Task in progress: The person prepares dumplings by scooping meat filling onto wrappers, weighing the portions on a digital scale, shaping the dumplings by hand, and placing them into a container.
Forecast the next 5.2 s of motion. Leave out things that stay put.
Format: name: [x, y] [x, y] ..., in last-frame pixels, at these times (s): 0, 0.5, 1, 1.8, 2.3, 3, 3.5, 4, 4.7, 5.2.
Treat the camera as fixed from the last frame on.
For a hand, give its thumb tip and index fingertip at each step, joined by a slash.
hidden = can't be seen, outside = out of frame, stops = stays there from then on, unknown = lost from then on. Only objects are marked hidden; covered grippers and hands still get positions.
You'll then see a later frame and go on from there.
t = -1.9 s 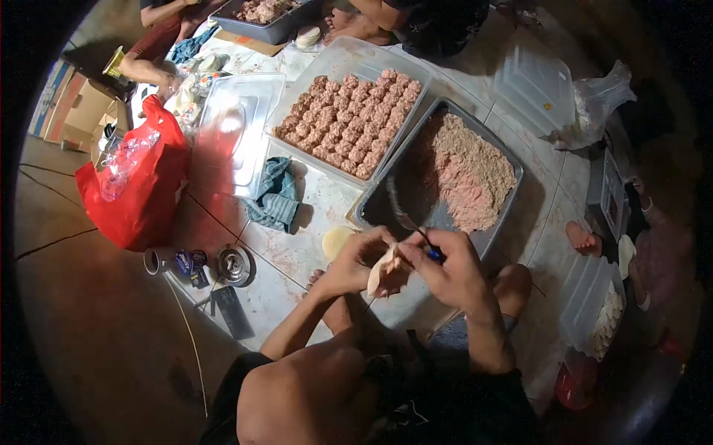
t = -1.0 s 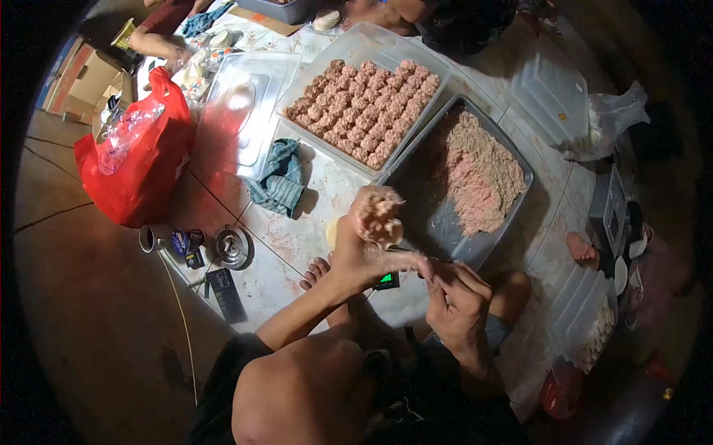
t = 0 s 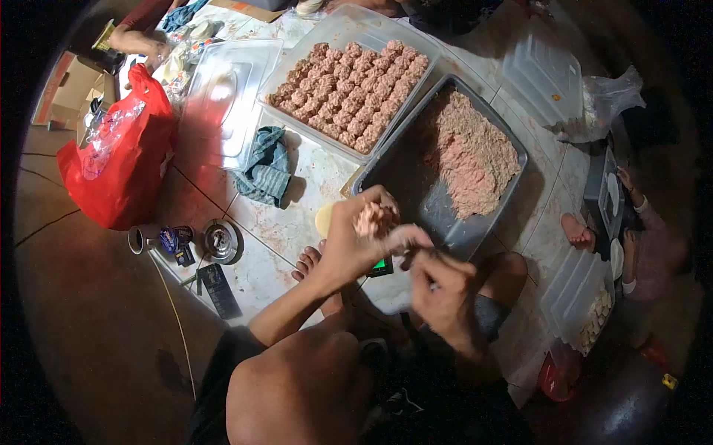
meat-filled dumpling: [374, 220] [343, 208] [372, 224] [331, 223] [341, 227] [392, 232] [371, 251] [384, 237] [382, 225] [380, 231]
metal fork with blue handle: [417, 256] [458, 234] [429, 240] [443, 208] [448, 191] [440, 176] [441, 176] [412, 257] [414, 247] [412, 242]
left hand: [420, 241]/[396, 221] [392, 225]/[375, 212] [399, 239]/[386, 220] [357, 230]/[345, 223] [384, 233]/[366, 231] [417, 240]/[396, 233] [407, 264]/[390, 255] [406, 257]/[395, 242] [396, 249]/[386, 230] [389, 230]/[389, 201]
right hand: [422, 263]/[418, 254] [466, 248]/[468, 241] [450, 254]/[450, 249] [451, 220]/[454, 221] [460, 200]/[460, 202] [437, 181]/[442, 178] [442, 182]/[444, 178] [427, 263]/[441, 273] [422, 260]/[436, 262] [427, 256]/[433, 263]

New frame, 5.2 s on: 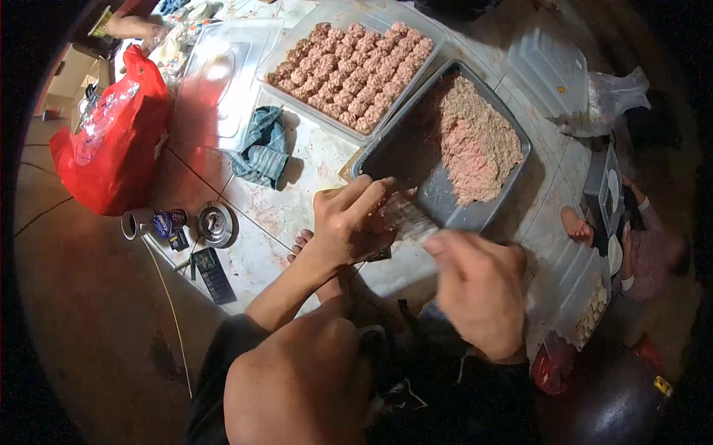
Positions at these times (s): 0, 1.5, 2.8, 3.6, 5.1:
meat-filled dumpling: [382, 214] [257, 177] [262, 111] [338, 13] hidden
metal fork with blue handle: [419, 226] [398, 178] [398, 178] [398, 178] [476, 135]
round yellow dumpling wrapper: [330, 201] [330, 201] [330, 201] [330, 201] [303, 192]
left hand: [391, 213]/[393, 183] [295, 151]/[269, 165] [188, 115]/[214, 105] [246, 130]/[272, 134] [286, 170]/[313, 172]
right hand: [433, 242]/[438, 249] [359, 26]/[362, 16] [259, 112]/[263, 108] outside/[334, 11] [465, 164]/[473, 139]

